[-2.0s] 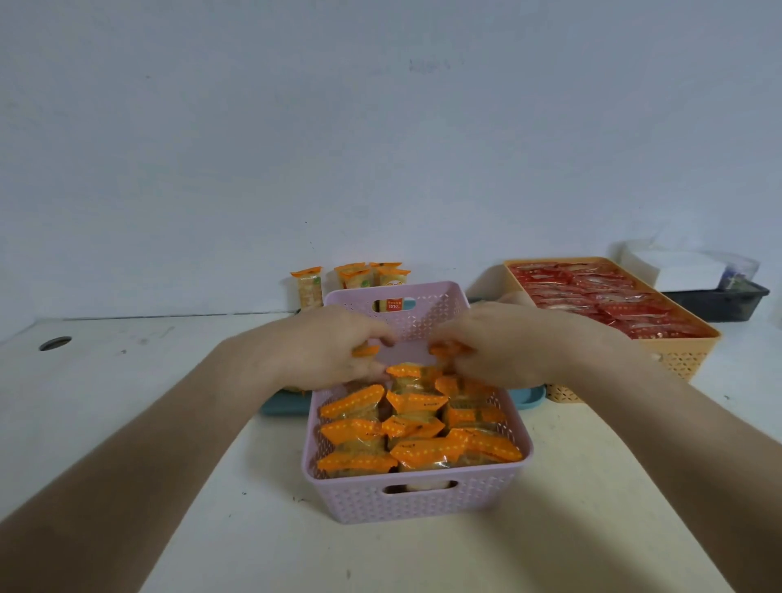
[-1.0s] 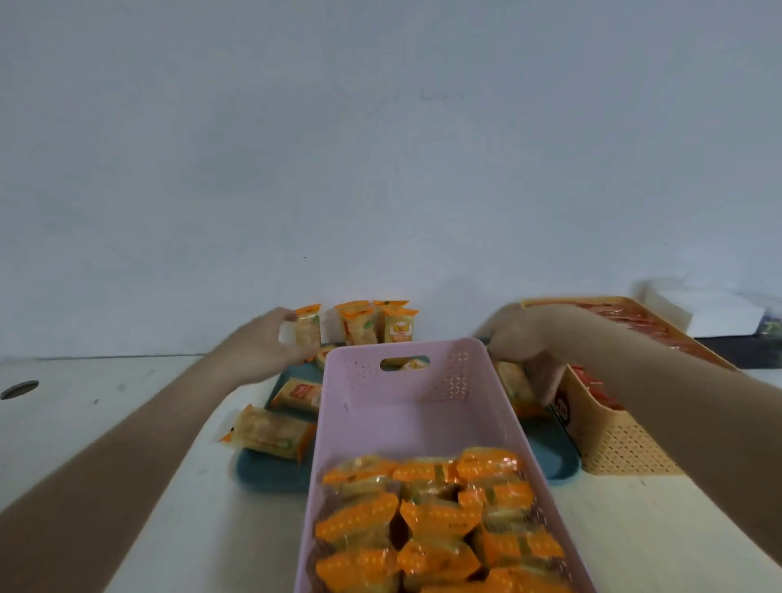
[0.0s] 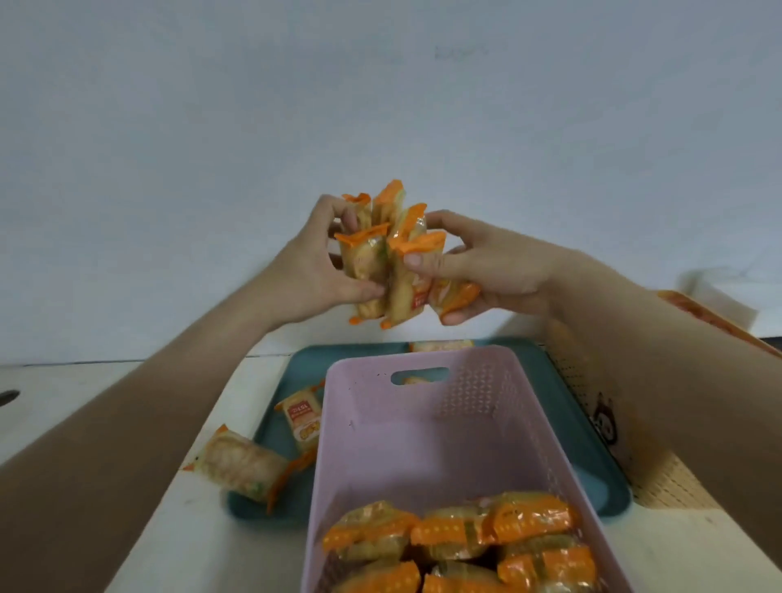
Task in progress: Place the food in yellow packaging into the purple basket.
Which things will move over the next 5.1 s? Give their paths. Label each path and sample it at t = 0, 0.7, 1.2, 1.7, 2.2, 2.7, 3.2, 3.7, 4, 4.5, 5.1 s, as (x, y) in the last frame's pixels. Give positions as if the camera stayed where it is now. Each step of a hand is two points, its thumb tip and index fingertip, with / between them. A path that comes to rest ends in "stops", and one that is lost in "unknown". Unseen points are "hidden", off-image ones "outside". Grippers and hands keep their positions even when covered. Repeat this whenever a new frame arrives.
bunch of yellow snack packets: (397, 257) (439, 491) (439, 463) (448, 466) (451, 469) (451, 480) (453, 494) (412, 492) (415, 484) (413, 476) (417, 482)
left hand: (385, 291)/(355, 231) (398, 426)/(414, 413) (418, 491)/(411, 380) (436, 486)/(431, 386) (438, 472)/(442, 414) (468, 503)/(461, 431) (461, 507)/(465, 429) (387, 453)/(386, 441) (358, 420)/(364, 432) (392, 408)/(424, 343) (423, 470)/(410, 444)
right hand: (405, 266)/(401, 240) (478, 461)/(433, 382) (466, 439)/(446, 395) (498, 440)/(457, 426) (478, 494)/(437, 389) (453, 483)/(455, 425) (452, 508)/(429, 430) (405, 501)/(387, 447) (412, 500)/(388, 483) (404, 499)/(381, 481) (423, 450)/(435, 439)

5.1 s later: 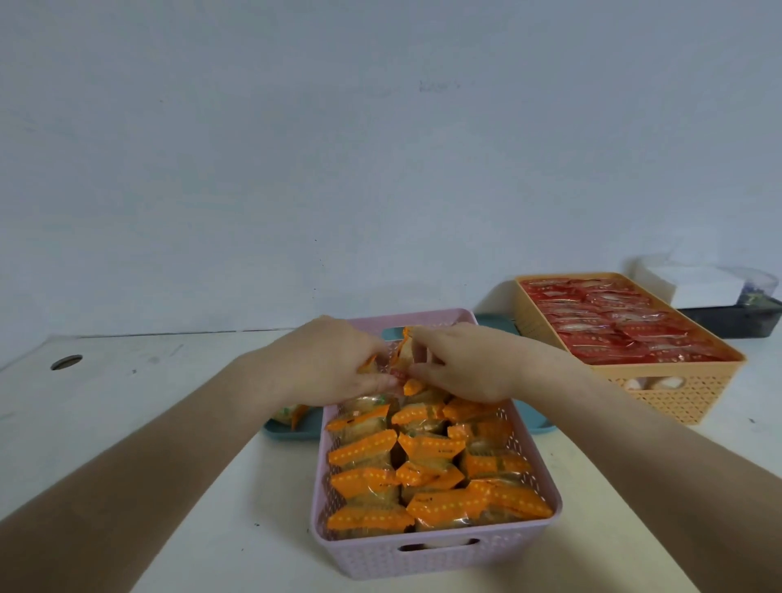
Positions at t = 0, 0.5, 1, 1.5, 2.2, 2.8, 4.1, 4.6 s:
bunch of yellow snack packets: (397, 373) (402, 374) (409, 370) (399, 363) (397, 372) (419, 383) (399, 422) (399, 422)
bunch of yellow snack packets: (291, 416) (291, 416) (291, 416) (291, 416) (291, 416) (291, 416) (374, 312) (365, 304)
left hand: (404, 379)/(397, 369) (385, 369)/(381, 361) (403, 375)/(391, 360) (380, 342)/(394, 315) (392, 360)/(391, 343) (425, 381)/(431, 394) (368, 357)/(370, 335) (371, 320)/(368, 299)
right hand: (404, 365)/(414, 364) (415, 361)/(386, 340) (424, 341)/(422, 318) (421, 327)/(412, 318) (401, 339)/(379, 318) (448, 381)/(467, 384) (417, 342)/(405, 318) (399, 348)/(389, 314)

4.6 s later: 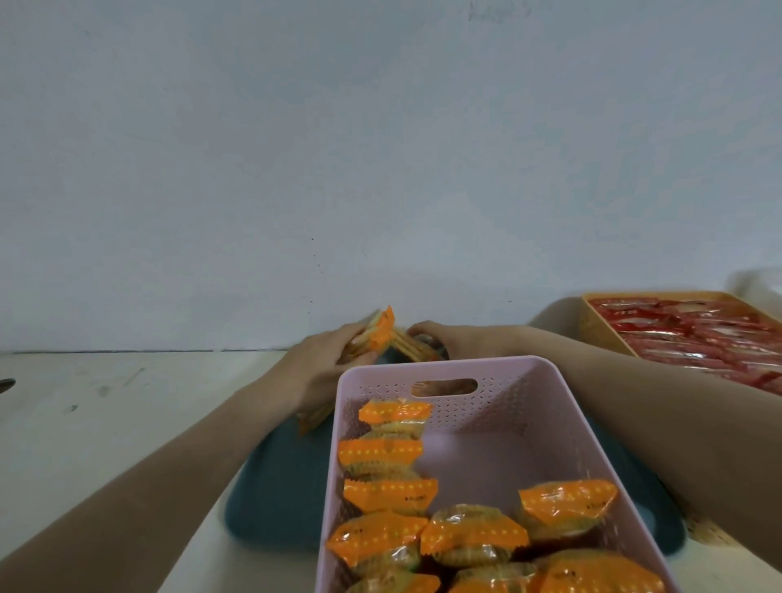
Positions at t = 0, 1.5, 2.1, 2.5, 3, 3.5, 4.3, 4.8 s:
bunch of yellow snack packets: (381, 342) (536, 408) (505, 441) (509, 419) (491, 410) (466, 420) (475, 463) (454, 485)
left hand: (387, 352)/(382, 318) (547, 361)/(508, 318) (525, 435)/(505, 376) (456, 509)/(474, 375) (479, 443)/(477, 415) (480, 424)/(494, 350) (497, 473)/(477, 451) (351, 391)/(365, 366)
right hand: (422, 390)/(408, 336) (528, 409)/(550, 361) (521, 478)/(517, 411) (525, 384)/(531, 365) (507, 409)/(518, 394) (465, 417)/(467, 396) (531, 467)/(507, 466) (540, 412)/(502, 353)

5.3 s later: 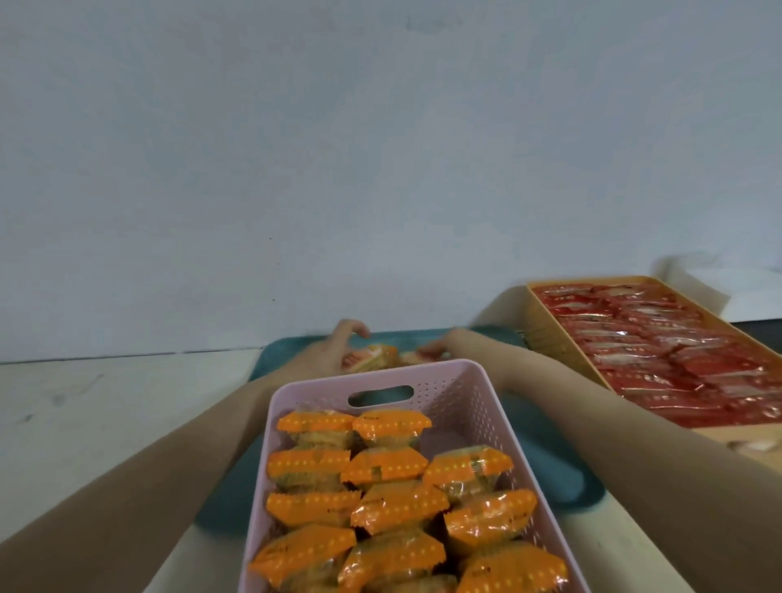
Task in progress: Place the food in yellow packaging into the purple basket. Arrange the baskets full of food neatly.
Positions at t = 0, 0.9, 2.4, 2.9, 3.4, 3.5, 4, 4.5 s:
purple perforated basket: (401, 501) (401, 501) (401, 501) (402, 513) (348, 465) (312, 427) (278, 398) (289, 396)
yellow snack packet: (379, 358) (397, 373) (388, 439) hidden hidden hidden hidden hidden
left hand: (378, 378)/(371, 342) (433, 404)/(430, 313) outside/(363, 415) outside/(329, 535) (198, 561)/(253, 497) (153, 505)/(201, 456) (159, 413)/(192, 364) (202, 376)/(223, 361)
right hand: (418, 380)/(414, 373) (423, 423)/(420, 327) (415, 506)/(440, 386) (509, 515)/(521, 513) (486, 476)/(454, 560) (436, 441)/(384, 489) (347, 386)/(338, 365) (360, 373)/(359, 351)

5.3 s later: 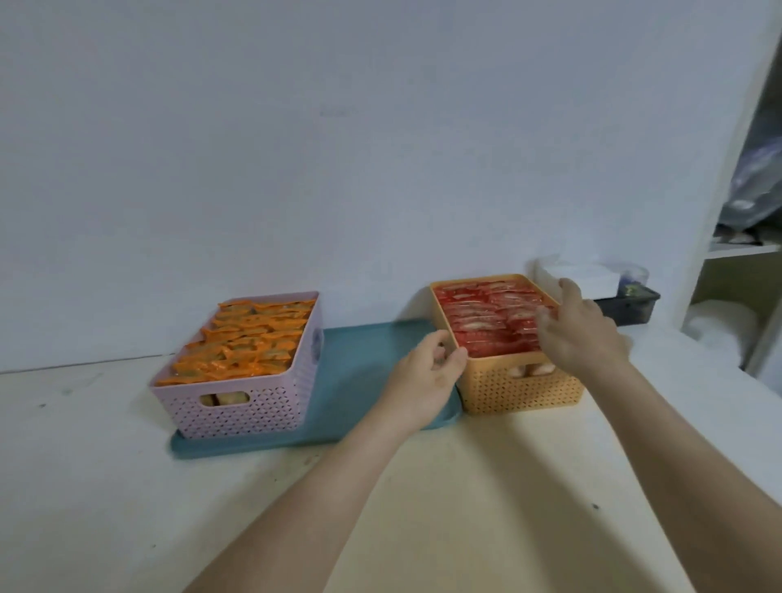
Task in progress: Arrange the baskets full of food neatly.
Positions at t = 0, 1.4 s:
orange basket of red packets: (503, 342) (391, 349)
left hand: (465, 347)/(461, 332) (340, 357)/(339, 332)
right hand: (544, 307)/(562, 285) (456, 334)/(449, 344)

